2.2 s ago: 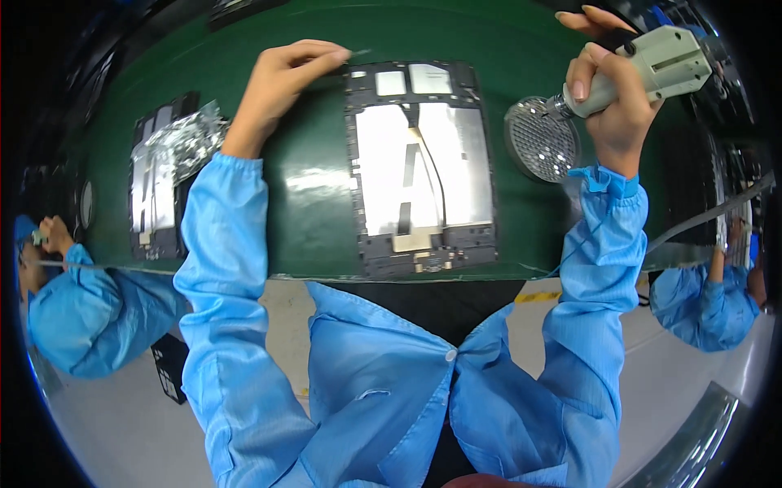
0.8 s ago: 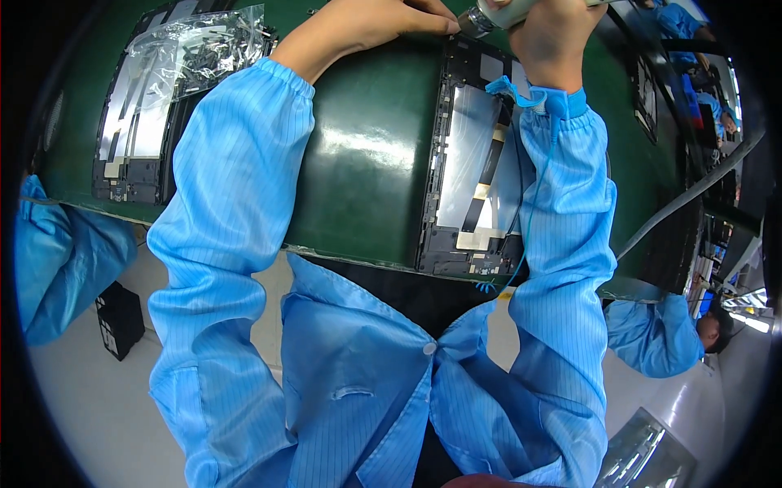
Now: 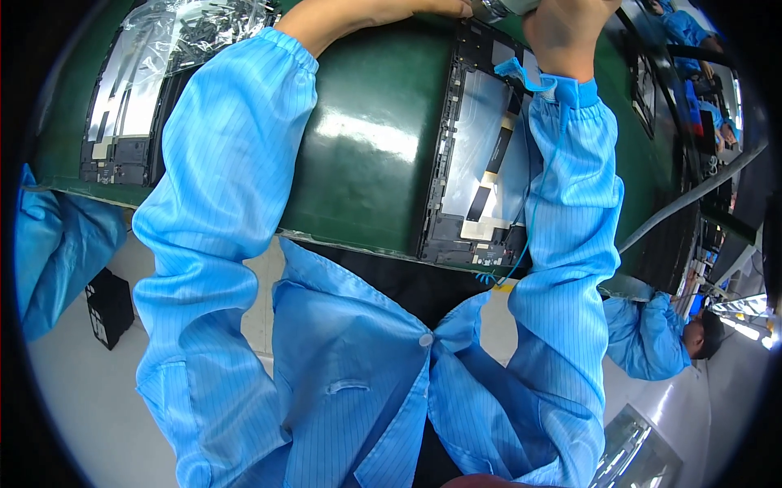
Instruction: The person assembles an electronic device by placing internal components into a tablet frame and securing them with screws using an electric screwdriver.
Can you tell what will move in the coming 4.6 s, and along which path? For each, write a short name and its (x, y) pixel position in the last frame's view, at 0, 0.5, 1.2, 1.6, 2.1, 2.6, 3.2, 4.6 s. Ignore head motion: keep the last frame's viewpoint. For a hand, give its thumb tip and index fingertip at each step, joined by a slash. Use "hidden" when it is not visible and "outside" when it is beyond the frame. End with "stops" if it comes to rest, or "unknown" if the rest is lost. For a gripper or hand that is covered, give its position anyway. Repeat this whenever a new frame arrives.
electric screwdriver: (503, 6) outside (688, 135) (694, 179) (683, 175) (678, 172) (680, 169) (681, 164)
black tablet frame with silver panels: (485, 152) (485, 152) (463, 142) outside outside outside stops
black tablet frame with silver panels: hidden hidden (654, 75) (654, 75) (654, 75) (630, 65) (686, 55) (523, 167)
left hand: (466, 12)/(462, 12) outside (475, 177)/(405, 114) outside outside (602, 45)/(577, 13) (645, 6)/outside (449, 122)/(424, 81)
right hand: outside outside (660, 111)/(669, 89) (677, 160)/(686, 144) (668, 159)/(679, 147) (665, 156)/(674, 153) (669, 156)/(676, 156) (663, 140)/(666, 128)

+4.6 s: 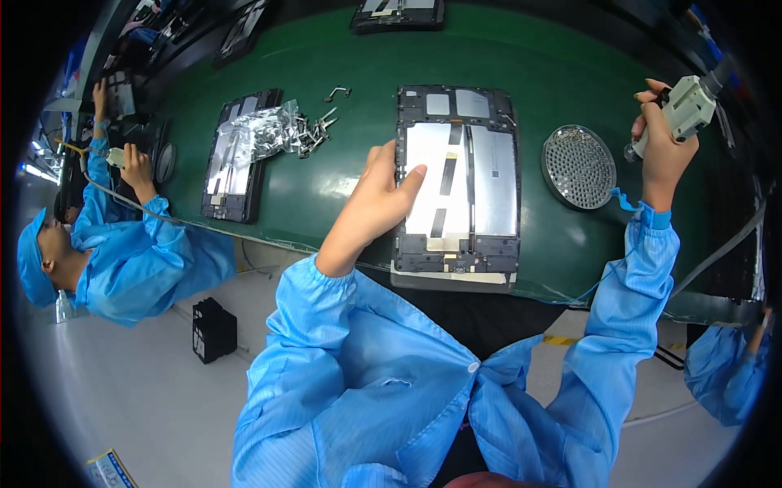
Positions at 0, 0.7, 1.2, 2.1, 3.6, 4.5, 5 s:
electric screwdriver: (682, 112) (667, 113) (640, 137) (677, 112) (672, 125) (670, 130) (669, 133)
black tablet frame with silver panels: (457, 181) (465, 191) (466, 197) (491, 181) stops
small metal bracket: (338, 91) (338, 91) (338, 91) (338, 91) (456, 50) (462, 59) (463, 60)
left hand: (423, 166)/(410, 141) (446, 300)/(443, 250) (466, 290)/(443, 257) (468, 274)/(457, 240) (446, 54)/(445, 57) (450, 60)/(452, 63) (450, 62)/(453, 65)
right hand: (647, 97)/(647, 82) (642, 91)/(640, 80) (640, 87)/(639, 78) (646, 95)/(641, 78) (622, 121)/(621, 94) unknown

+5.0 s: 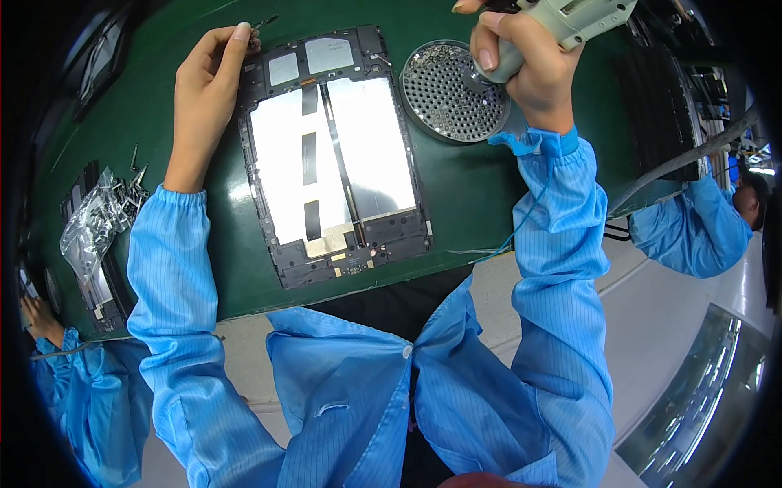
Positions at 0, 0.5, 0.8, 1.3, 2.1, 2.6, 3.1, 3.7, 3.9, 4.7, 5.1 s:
electric screwdriver: (572, 22) (563, 16) (592, 1) outside (213, 42) (222, 40) (223, 50) (223, 61) (223, 60) outside outside
small metal bracket: (264, 23) (268, 31) (231, 47) (259, 53) (263, 59) hidden hidden hidden hidden hidden hidden
left hand: (246, 34)/(254, 35) (245, 38)/(252, 38) (223, 57)/(230, 52) (245, 62)/(249, 55) (240, 69)/(243, 65) (237, 68)/(241, 63) (236, 68)/(241, 63) (237, 64)/(244, 64) (235, 65)/(242, 63) (278, 57)/(264, 57) (261, 40)/(258, 33)
right hand: (493, 19)/outside (483, 17)/outside outside unknown

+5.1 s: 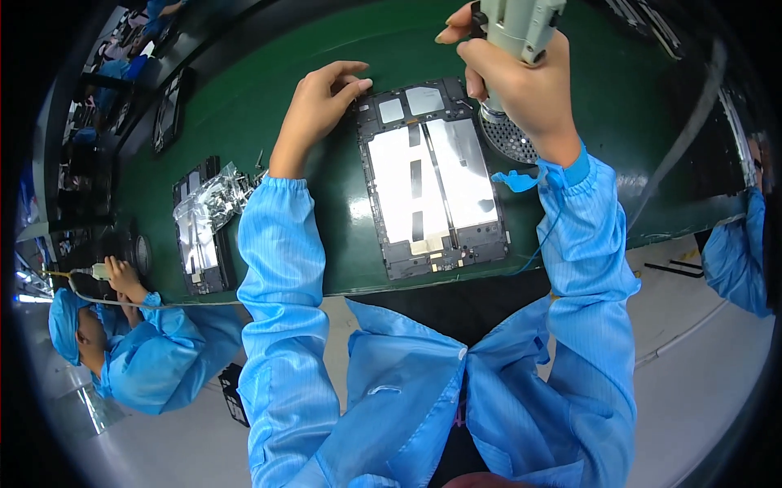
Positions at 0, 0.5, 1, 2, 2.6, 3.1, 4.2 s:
electric screwdriver: (519, 30) (549, 22) (569, 25) (608, 37) (565, 28) (539, 24) (585, 19)
black tablet frame with silver panels: (430, 181) (430, 181) (433, 178) (337, 13) (305, 25) (264, 56) (264, 56)
black tablet frame with silver panels: hidden hidden hidden outside outside outside (424, 42)
left hand: (368, 83)/(364, 76) (248, 150)/(246, 142) (441, 225)/(375, 222) (314, 17)/(297, 20) (279, 44)/(267, 36) outside (330, 63)/(322, 55)
right hand: (468, 43)/(457, 24) (496, 38)/(483, 19) (516, 43)/(504, 21) (577, 42)/(581, 34) (550, 42)/(556, 32) (535, 50)/(558, 27) (575, 39)/(590, 29)

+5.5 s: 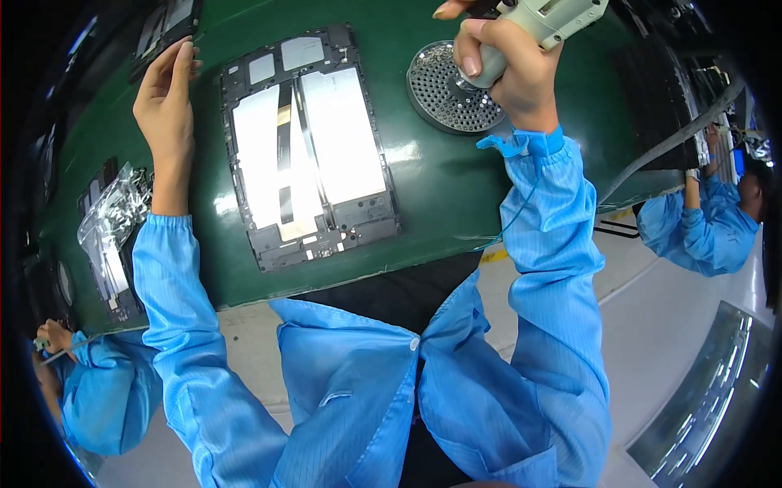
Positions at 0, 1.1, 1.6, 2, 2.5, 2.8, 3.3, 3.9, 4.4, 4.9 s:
electric screwdriver: (547, 22) (542, 24) (543, 23) (541, 17) outside (227, 2) (213, 12) (217, 30) (209, 53) outside
small metal bracket: (197, 39) (208, 46) (211, 46) (214, 42) (242, 53) (254, 50) (251, 50) hidden hidden hidden
left hand: (186, 53)/(189, 43) (195, 62)/(197, 49) (198, 63)/(199, 50) (201, 60)/(202, 47) (223, 60)/(229, 55) (236, 53)/(242, 49) (234, 57)/(245, 51) (230, 58)/(235, 62) (233, 59)/(240, 63) (277, 110)/(237, 134)
right hand: (480, 20)/(461, 3) (460, 34)/(441, 0) (461, 34)/(435, 23) (462, 33)/(438, 18) outside outside outside outside (175, 4)/(169, 14) (173, 4)/(164, 2)

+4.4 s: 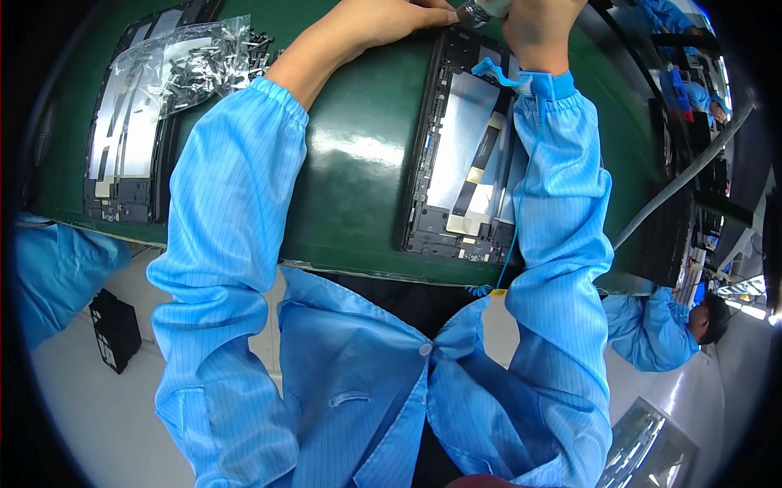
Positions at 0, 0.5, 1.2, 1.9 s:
electric screwdriver: (486, 10) outside (679, 168) (648, 148)
black tablet frame with silver panels: (467, 149) (467, 149) (509, 61) outside
left hand: (451, 18)/(447, 24) (471, 100)/(398, 83) outside outside
right hand: outside outside (654, 144)/(664, 126) (627, 138)/(642, 121)

